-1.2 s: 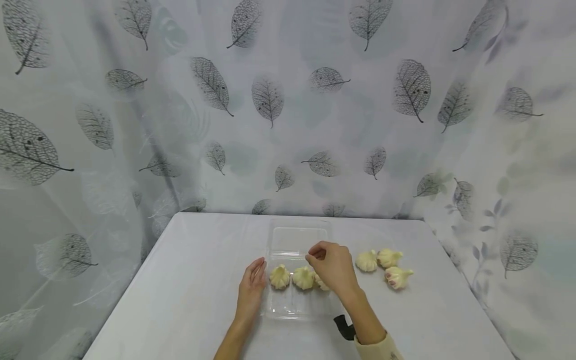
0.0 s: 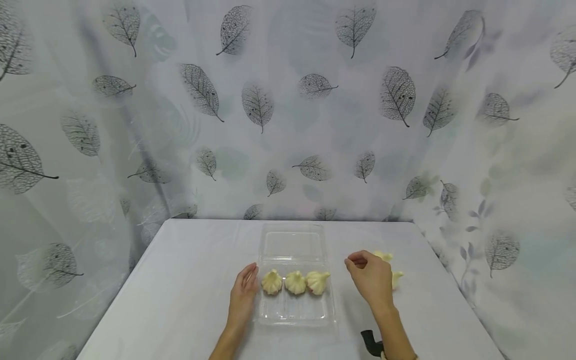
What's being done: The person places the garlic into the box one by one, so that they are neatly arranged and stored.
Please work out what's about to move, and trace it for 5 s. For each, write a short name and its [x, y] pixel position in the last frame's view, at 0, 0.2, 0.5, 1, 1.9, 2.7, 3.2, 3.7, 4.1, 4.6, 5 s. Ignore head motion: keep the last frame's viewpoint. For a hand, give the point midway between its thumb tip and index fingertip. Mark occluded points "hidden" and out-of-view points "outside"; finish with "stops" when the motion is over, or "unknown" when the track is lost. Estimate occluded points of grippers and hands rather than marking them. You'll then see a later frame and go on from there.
garlic bulb with purple streaks: [395, 280] [395, 280] [395, 280] [395, 280] [389, 285] [391, 281] [392, 281] [387, 277] [376, 281] [358, 287] [347, 292]
right hand: [350, 261] [359, 262] [372, 263] [392, 269] [399, 277] [401, 273] [399, 272] [396, 269] [385, 272] [369, 276] [357, 281]

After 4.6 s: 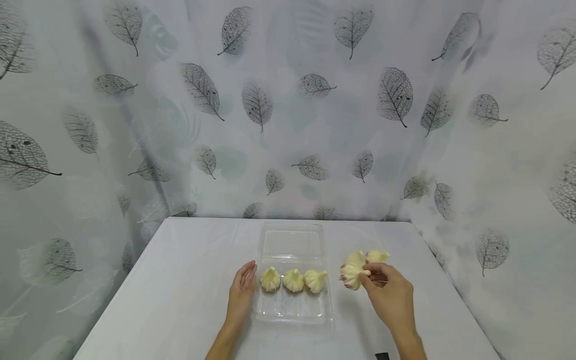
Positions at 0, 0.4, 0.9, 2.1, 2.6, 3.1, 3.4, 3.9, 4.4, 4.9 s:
garlic bulb with purple streaks: [351, 276] [341, 281] [330, 284] [314, 296] [313, 299] stops
right hand: [365, 273] [354, 278] [342, 281] [324, 292] [323, 294] [321, 296] [321, 296] [325, 292] [337, 279] [362, 262]

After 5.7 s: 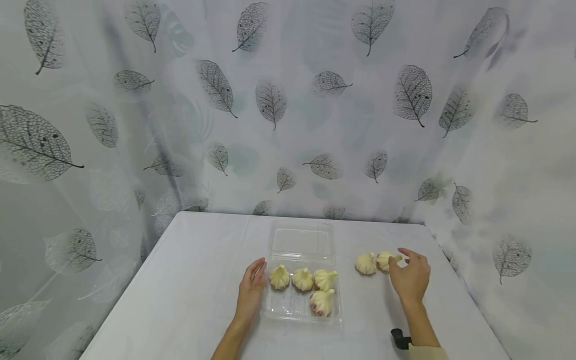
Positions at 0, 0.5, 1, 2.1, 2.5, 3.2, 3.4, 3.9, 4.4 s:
white garlic bulb: [386, 261] [386, 263] [386, 263] [387, 254] [380, 253] [364, 256] [360, 257] [349, 262] [335, 269]
right hand: [399, 255] [399, 259] [400, 260] [403, 252] [397, 251] [380, 254] [376, 256] [365, 260] [349, 265]

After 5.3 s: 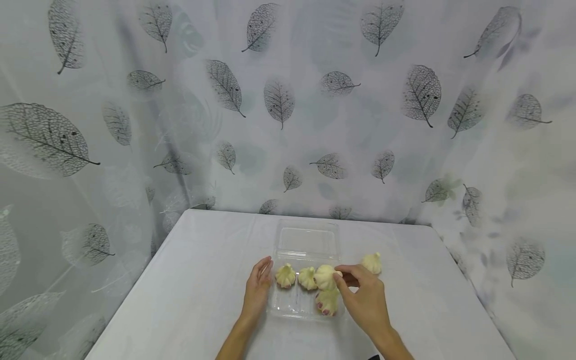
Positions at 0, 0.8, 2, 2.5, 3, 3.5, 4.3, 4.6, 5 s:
white garlic bulb: [326, 278] [318, 287] [308, 299] stops
right hand: [338, 274] [328, 284] [315, 294] [314, 299] [313, 299] [328, 284] [363, 261] [374, 257] [382, 256]

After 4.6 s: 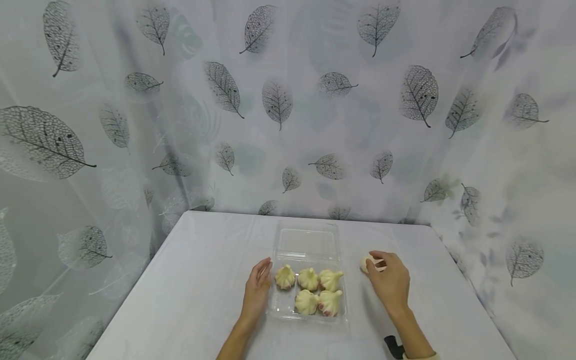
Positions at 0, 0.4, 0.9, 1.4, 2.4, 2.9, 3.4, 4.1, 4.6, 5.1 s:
white garlic bulb: [367, 264] [367, 264] [367, 264] [369, 267] [365, 260] [358, 259] [350, 258] [337, 258] [324, 266] [313, 271]
right hand: [373, 258] [381, 256] [378, 257] [378, 260] [379, 255] [372, 254] [364, 252] [350, 252] [336, 260] [325, 265]

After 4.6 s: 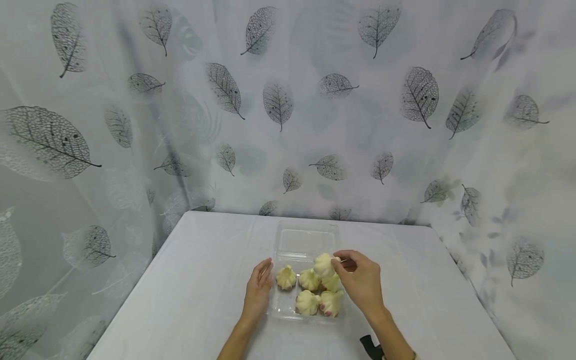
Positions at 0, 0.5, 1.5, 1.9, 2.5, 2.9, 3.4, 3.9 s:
white garlic bulb: [325, 265] [314, 271] [296, 284] [290, 291] [286, 299] stops
right hand: [337, 260] [326, 265] [306, 278] [299, 283] [294, 291] [289, 295] [288, 296] [291, 291]

